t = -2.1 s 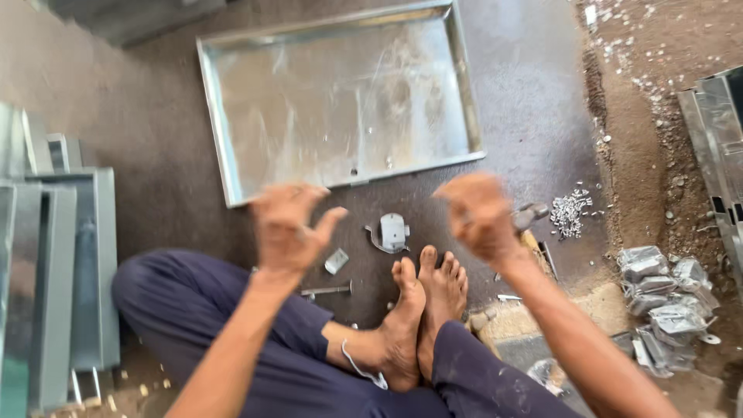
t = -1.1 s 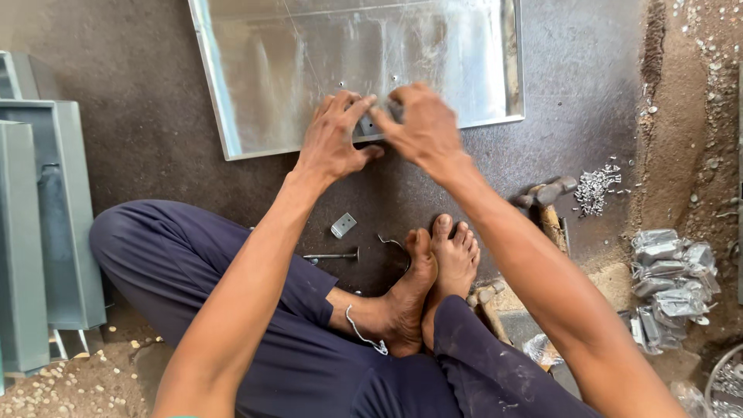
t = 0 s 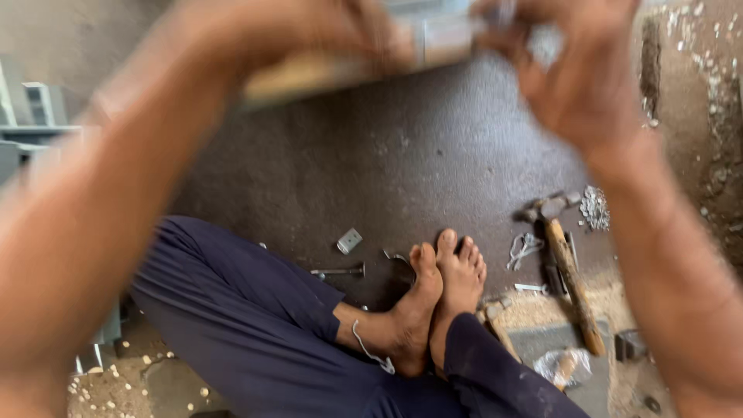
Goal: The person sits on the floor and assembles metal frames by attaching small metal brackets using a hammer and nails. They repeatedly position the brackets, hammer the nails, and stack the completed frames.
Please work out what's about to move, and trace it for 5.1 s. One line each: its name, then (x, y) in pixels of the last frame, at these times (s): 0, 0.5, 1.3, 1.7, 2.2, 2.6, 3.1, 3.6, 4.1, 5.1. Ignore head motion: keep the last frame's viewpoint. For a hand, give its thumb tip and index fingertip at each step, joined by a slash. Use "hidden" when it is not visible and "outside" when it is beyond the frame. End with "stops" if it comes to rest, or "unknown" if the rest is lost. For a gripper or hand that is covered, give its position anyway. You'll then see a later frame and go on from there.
shiny sheet-metal tray frame: (371, 49) (375, 17) (358, 88) (356, 87) (333, 96) (361, 102) (350, 98) stops
grey metal latch bracket: hidden hidden (372, 147) (371, 109) (377, 132) (386, 150) stops
wooden-handled ball-peen hammer: (567, 265) (567, 265) (567, 265) (567, 265) (567, 265) (567, 265) (567, 265) (546, 245) (432, 186) (427, 168)
right hand: (473, 25)/(485, 8) (383, 3)/outside (608, 165)/(608, 171) (394, 163)/(397, 146) (525, 126)/(528, 127) (521, 125)/(522, 127) (525, 150)/(527, 148) (571, 285)/(589, 284) (456, 230)/(458, 237) (448, 221)/(452, 227)

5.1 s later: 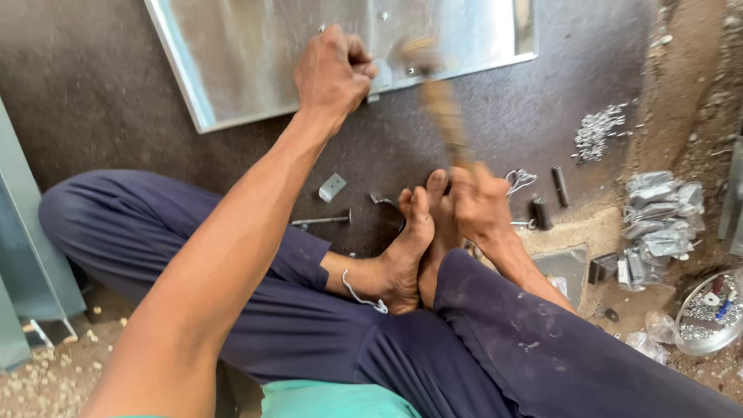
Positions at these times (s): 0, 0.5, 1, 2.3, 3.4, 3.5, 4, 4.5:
wooden-handled ball-peen hammer: (447, 122) (483, 139) (687, 240) (498, 154) (468, 127) (511, 134) (675, 181) (541, 216)
thick cylindrical steel punch: (541, 215) (541, 215) hidden (408, 67) (408, 63) (397, 65) (415, 54) (399, 127)
left hand: (369, 75)/(363, 71) (375, 78)/(370, 77) (561, 225)/(562, 223) (400, 79)/(412, 62) (397, 63)/(417, 48) (398, 66)/(409, 48) (400, 72)/(415, 51) (400, 143)/(401, 122)
right hand: (457, 177)/(457, 180) (488, 192)/(484, 197) (632, 284)/(596, 294) (508, 223)/(499, 223) (491, 195)/(488, 192) (516, 196)/(509, 200) (570, 237)/(552, 217) (455, 107)/(463, 86)

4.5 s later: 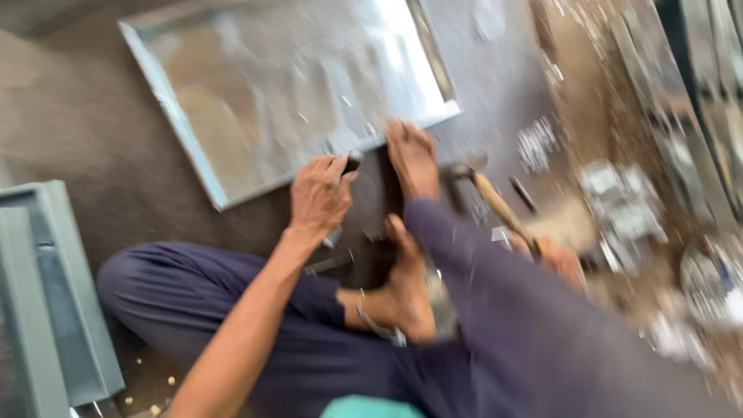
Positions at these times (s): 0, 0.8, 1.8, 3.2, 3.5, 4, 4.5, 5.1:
shiny sheet-metal tray frame: (290, 87) (290, 87) (297, 104) (281, 109) stops
grey metal latch bracket: hidden (323, 146) (329, 131) hidden hidden hidden (323, 138) (323, 138)
wooden-handled ball-peen hammer: (497, 203) (486, 220) (486, 220) (465, 173) (422, 162) (458, 134) (429, 150) (420, 160)
thick cylindrical steel punch: (349, 164) (340, 218) (340, 218) (309, 150) (313, 149) (300, 142) (295, 150) (291, 148)
left hand: (351, 172)/(346, 157) (319, 173)/(309, 136) (313, 161)/(309, 121) (301, 162)/(306, 139) (296, 153)/(306, 135) (303, 150)/(300, 133) (308, 171)/(291, 150) (311, 168)/(284, 146)
right hand: (393, 141)/(392, 124) (511, 142)/(517, 141) (400, 93)/(404, 97) (350, 167)/(343, 156) (424, 193)/(428, 197) (436, 180)/(435, 192) (431, 184)/(438, 202) (432, 191)/(437, 207)

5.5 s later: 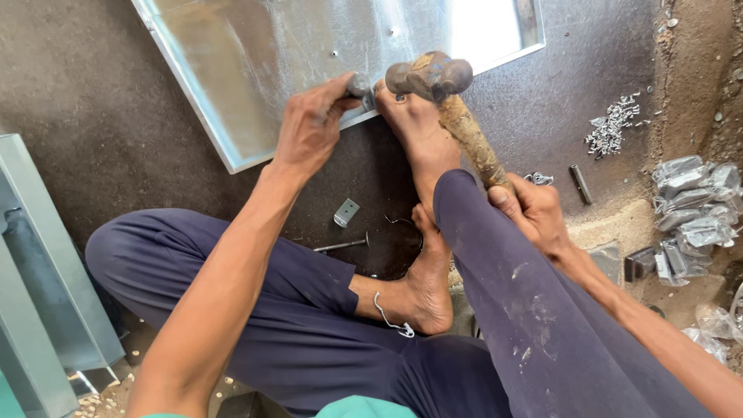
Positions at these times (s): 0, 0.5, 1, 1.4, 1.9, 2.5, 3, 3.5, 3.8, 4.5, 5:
shiny sheet-metal tray frame: (337, 46) (337, 46) (361, 48) (373, 65) (363, 65) (356, 54) (353, 53) (337, 77) (339, 77) (353, 69) (353, 69)
wooden-handled ball-peen hammer: (467, 130) (542, 197) (539, 195) (539, 195) (539, 195) (539, 195) (539, 195) (539, 195) (539, 195) (552, 187) (565, 179)
thick cylindrical steel punch: (358, 87) (335, 120) (363, 87) (358, 71) (353, 79) (358, 77) (371, 87) (339, 65) (355, 70) (345, 81) (377, 96)
left hand: (353, 99)/(362, 77) (346, 141)/(319, 93) (367, 139)/(354, 95) (382, 113)/(365, 52) (368, 113)/(359, 66) (368, 116)/(358, 81) (357, 112)/(364, 88) (363, 109)/(359, 69) (356, 109)/(355, 69) (384, 118)/(347, 78) (368, 106)/(373, 84)
right hand: (498, 193)/(494, 204) (384, 112)/(413, 92) (459, 112)/(458, 86) (462, 74)/(452, 76) (463, 80)/(453, 79) (457, 89)/(450, 81) (466, 85)/(453, 83) (467, 82)/(456, 84) (457, 88)/(448, 88) (468, 99)/(459, 83) (415, 113)/(402, 93)

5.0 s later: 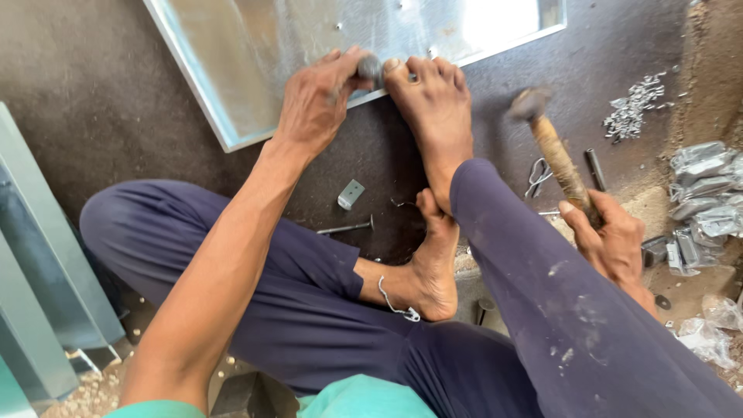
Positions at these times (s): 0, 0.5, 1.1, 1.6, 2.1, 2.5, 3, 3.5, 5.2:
shiny sheet-metal tray frame: (348, 37) (348, 37) (357, 45) (350, 45) (351, 43) (341, 43) (341, 43) (341, 43) outside
wooden-handled ball-peen hammer: (558, 160) (445, 108) (513, 174) (513, 174) (513, 174) (513, 174) (525, 114) (466, 121) (531, 164)
thick cylindrical steel punch: (368, 70) (366, 77) (352, 77) (330, 64) (335, 79) (289, 27) (360, 71) (365, 71) hidden
left hand: (359, 80)/(365, 57) (362, 79)/(364, 63) (352, 97)/(342, 75) (343, 99)/(323, 72) (342, 103)/(329, 79) (319, 49)/(313, 29) (348, 83)/(364, 66) (358, 86)/(365, 75) outside
right hand: (408, 89)/(394, 66) (488, 161)/(506, 177) (530, 140)/(547, 116) (464, 57)/(465, 56) (468, 62)/(469, 60) (456, 113)/(461, 86) (529, 185)/(526, 175) (487, 170)/(492, 177) (617, 81)/(633, 76)

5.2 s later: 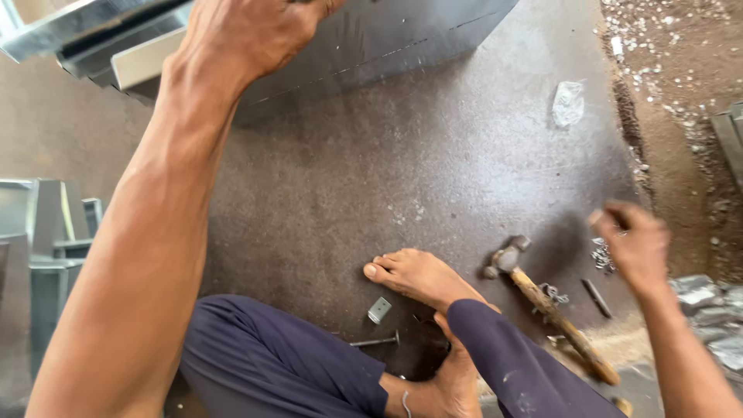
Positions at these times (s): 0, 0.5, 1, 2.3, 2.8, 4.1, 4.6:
shiny sheet-metal tray frame: (151, 29) (382, 129) (385, 145) (385, 157) (381, 161) (392, 169) (390, 159)
wooden-handled ball-peen hammer: (544, 304) (544, 304) (544, 304) (504, 194) (494, 248) stops
left hand: (344, 18)/(321, 9) (384, 212)/(362, 198) (398, 212)/(391, 167) (403, 211)/(392, 187) (397, 215)/(394, 178) (389, 201)/(394, 168) (385, 204)/(393, 173)
right hand: (597, 217)/(610, 214) (593, 239)/(602, 236) (469, 237)/(473, 221) (396, 263)/(377, 256) (445, 245)/(445, 230) (496, 162)/(499, 166) (493, 164)/(503, 168)

